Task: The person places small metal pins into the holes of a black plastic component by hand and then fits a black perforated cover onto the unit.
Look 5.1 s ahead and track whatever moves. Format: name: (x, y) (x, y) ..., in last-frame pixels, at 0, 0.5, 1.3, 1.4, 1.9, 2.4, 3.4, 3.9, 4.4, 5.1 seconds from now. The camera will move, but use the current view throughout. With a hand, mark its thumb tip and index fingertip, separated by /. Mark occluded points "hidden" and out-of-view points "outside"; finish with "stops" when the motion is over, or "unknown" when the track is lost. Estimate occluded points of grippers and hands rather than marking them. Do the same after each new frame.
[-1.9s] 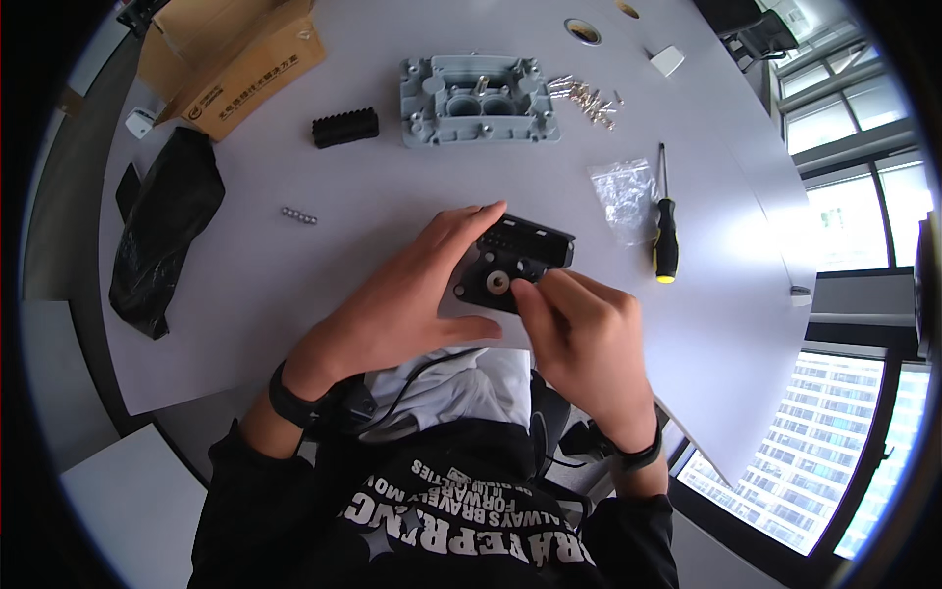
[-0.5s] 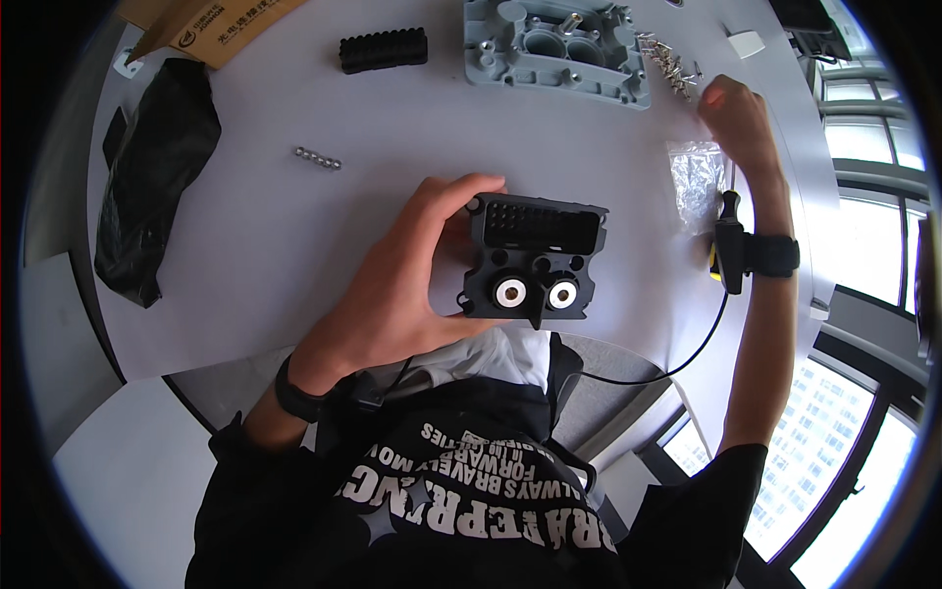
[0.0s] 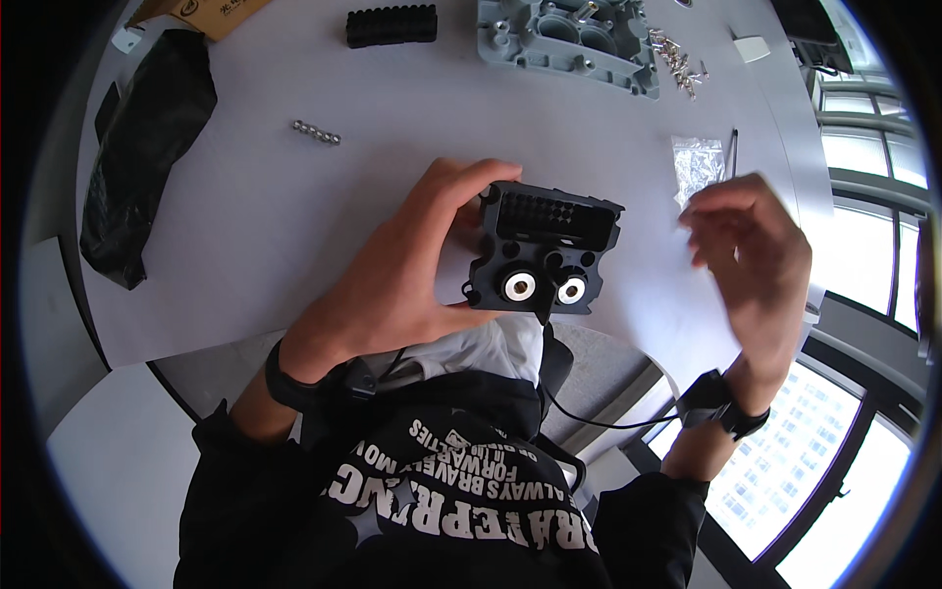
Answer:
black plastic connector housing: (543, 250) (550, 250) (546, 254) (547, 252) (546, 259) (551, 256) (551, 251) (554, 252) (552, 248) (544, 227)
small metal pin: hidden hidden hidden hidden hidden hidden (600, 243) (617, 232) hidden hidden
left hand: (507, 297)/(520, 164) (503, 300)/(523, 167) (511, 302)/(535, 169) (511, 301)/(536, 169) (506, 310)/(525, 171) (505, 307)/(525, 173) (503, 303)/(524, 165) (511, 302)/(532, 164) (513, 298)/(535, 160) (498, 303)/(495, 144)
right hand: (693, 218)/(692, 202) (628, 244)/(621, 232) (607, 243)/(612, 238) (613, 243)/(613, 234) (712, 133)/(714, 112) (694, 95)/(691, 91) (627, 247)/(626, 234) (635, 240)/(641, 239) (624, 240)/(624, 237) (540, 300)/(576, 197)

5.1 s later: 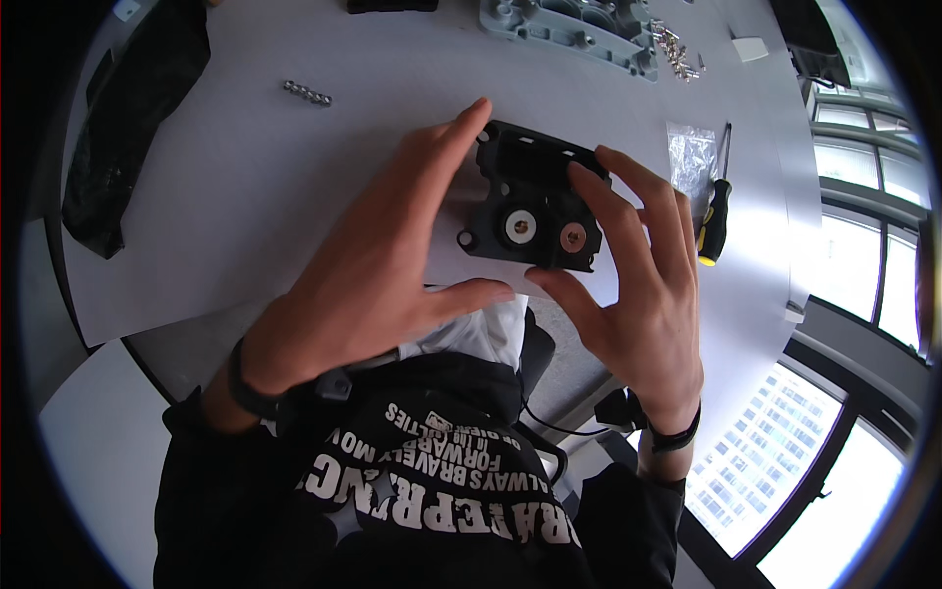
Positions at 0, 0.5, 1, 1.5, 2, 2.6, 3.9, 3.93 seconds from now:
black plastic connector housing: (539, 199) (530, 184) (521, 191) (525, 200) (521, 207) (541, 210) stops
left hand: (485, 278)/(493, 107) (425, 308)/(413, 308) (390, 210)/(393, 198) (393, 214)/(396, 203) (388, 244)/(389, 232) (483, 383)/(542, 348) (498, 275)/(502, 132) (499, 275)/(502, 132)
right hand: (530, 278)/(574, 170) (543, 252)/(571, 177) (552, 250)/(561, 182) (562, 250)/(564, 194) (556, 255)/(564, 197) (572, 278)/(603, 200) (721, 93)/(728, 92) (724, 98)/(729, 97)

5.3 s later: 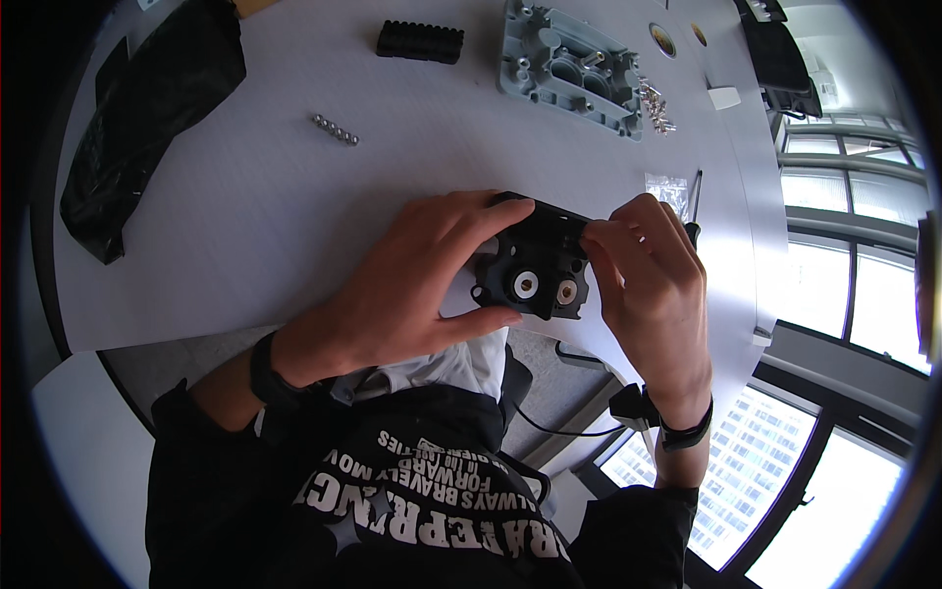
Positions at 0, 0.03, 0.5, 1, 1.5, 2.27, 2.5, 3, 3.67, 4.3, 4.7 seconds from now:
small metal pin: hidden hidden hidden hidden (668, 134) (635, 212) (588, 254) hidden hidden hidden hidden
small metal pin: hidden hidden hidden hidden hidden hidden hidden hidden hidden (662, 141) (645, 170)
left hand: (503, 312)/(522, 200) (506, 313)/(522, 201) (510, 312)/(525, 199) (500, 316)/(523, 206) (504, 314)/(527, 201) (498, 320)/(522, 210) (497, 318)/(525, 211) (512, 333)/(543, 224) (505, 331)/(537, 224) (508, 332)/(536, 220) (503, 327)/(530, 219)
right hand: (599, 239)/(597, 231) (601, 242)/(599, 234) (637, 216)/(644, 210) (665, 132)/(672, 125) (676, 131)/(671, 123) (655, 227)/(643, 211) (606, 264)/(606, 255) (590, 267)/(589, 250) (670, 145)/(670, 123) (673, 141)/(668, 134) (688, 165)/(686, 141)

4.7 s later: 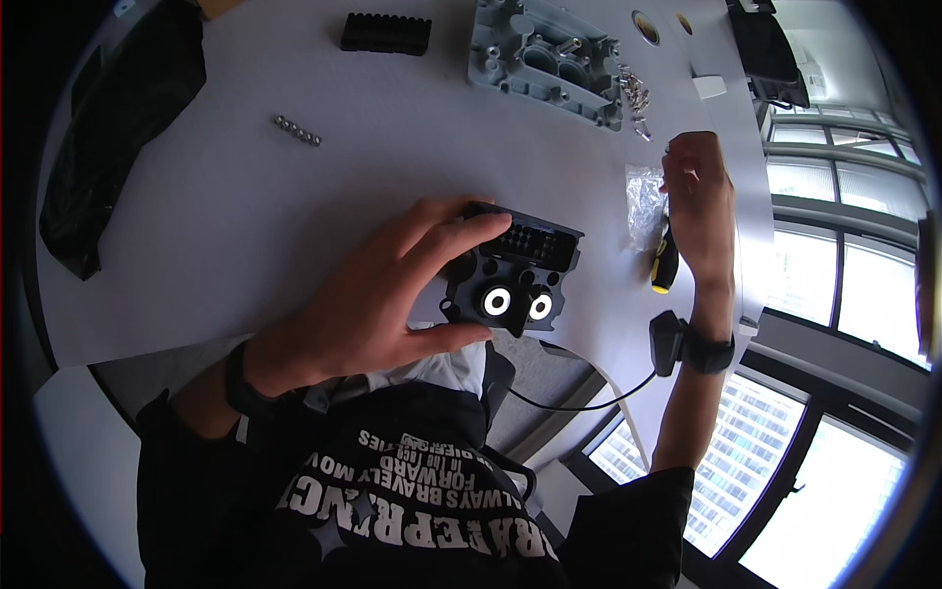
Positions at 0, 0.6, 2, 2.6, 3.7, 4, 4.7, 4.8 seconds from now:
small metal pin: (628, 163) (564, 260) hidden hidden hidden hidden hidden hidden
small metal pin: hidden (642, 153) hidden (649, 199) (549, 248) hidden hidden hidden
left hand: (477, 332)/(503, 220) (480, 334)/(504, 217) (486, 328)/(508, 212) (463, 334)/(476, 226) (482, 333)/(504, 215) stops
right hand: (674, 158)/(672, 134) (579, 258)/(585, 244) (650, 154)/(647, 148) (644, 204)/(649, 197) (560, 251)/(566, 236) (570, 255)/(574, 240) (648, 139)/(651, 130) (653, 136)/(654, 129)

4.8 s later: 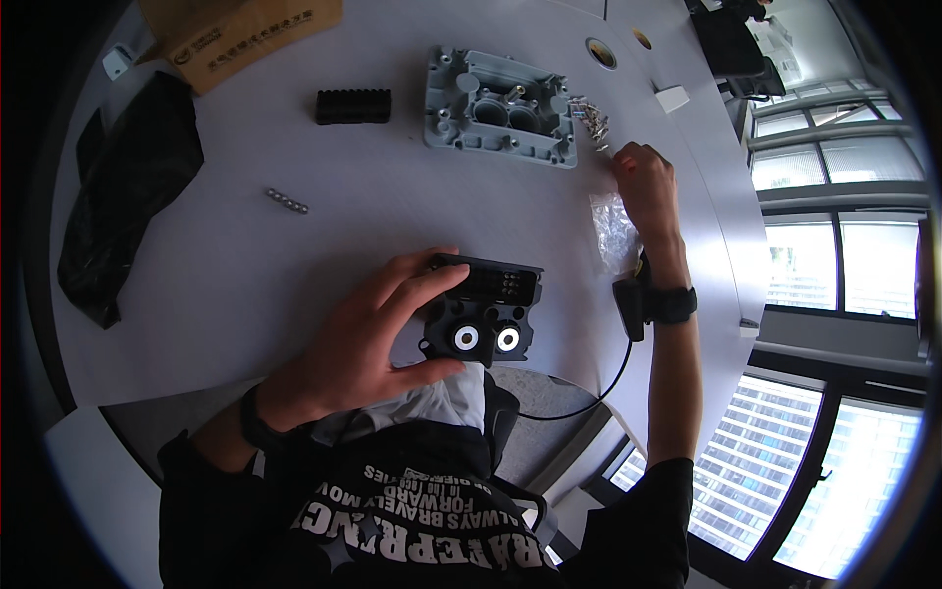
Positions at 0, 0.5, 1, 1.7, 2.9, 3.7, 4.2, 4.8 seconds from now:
small metal pin: (611, 156) (588, 206) (523, 292) (509, 298) hidden hidden hidden hidden
small metal pin: hidden hidden hidden hidden hidden (603, 208) (505, 277) hidden
left hand: (458, 368)/(464, 266) (439, 376)/(443, 282) (438, 377)/(443, 278) (456, 372)/(461, 268) stops
right hand: (616, 160)/(616, 153) (595, 212)/(597, 204) (544, 301)/(546, 287) (526, 295)/(529, 286) (595, 149)/(605, 144) (610, 216)/(607, 209) (526, 286)/(515, 263) (595, 213)/(591, 189)

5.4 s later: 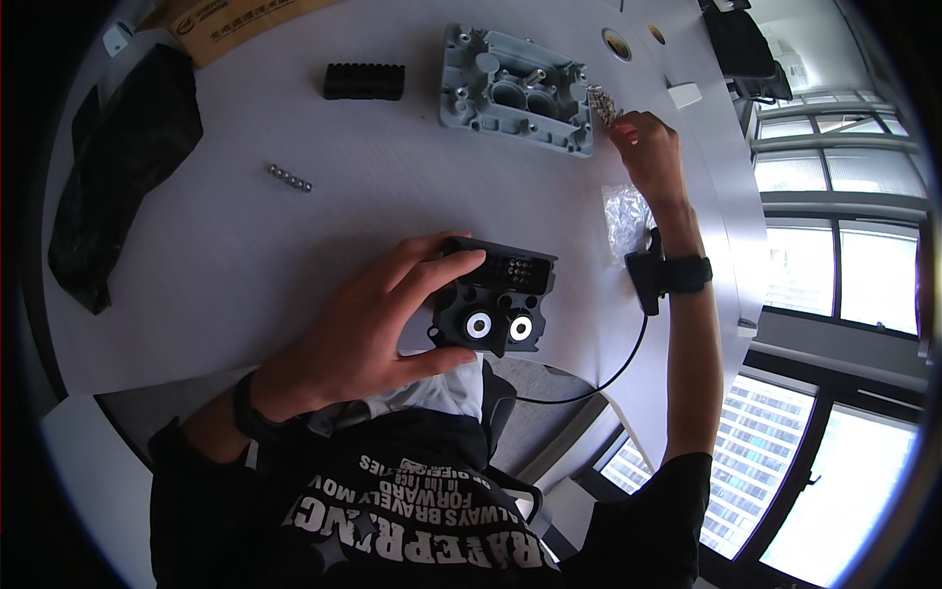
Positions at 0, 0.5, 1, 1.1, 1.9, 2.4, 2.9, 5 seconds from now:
small metal pin: hidden (636, 126) (517, 270) (518, 271) hidden hidden hidden hidden
small metal pin: hidden (617, 178) (617, 178) (617, 178) (617, 178) (581, 220) (539, 267) hidden
right hand: (614, 126)/(613, 118) (654, 125)/(652, 126) (532, 276)/(541, 268) (532, 278)/(538, 269) (613, 166)/(608, 153) (617, 163)/(615, 159) (557, 276)/(551, 260) (614, 124)/(616, 123)

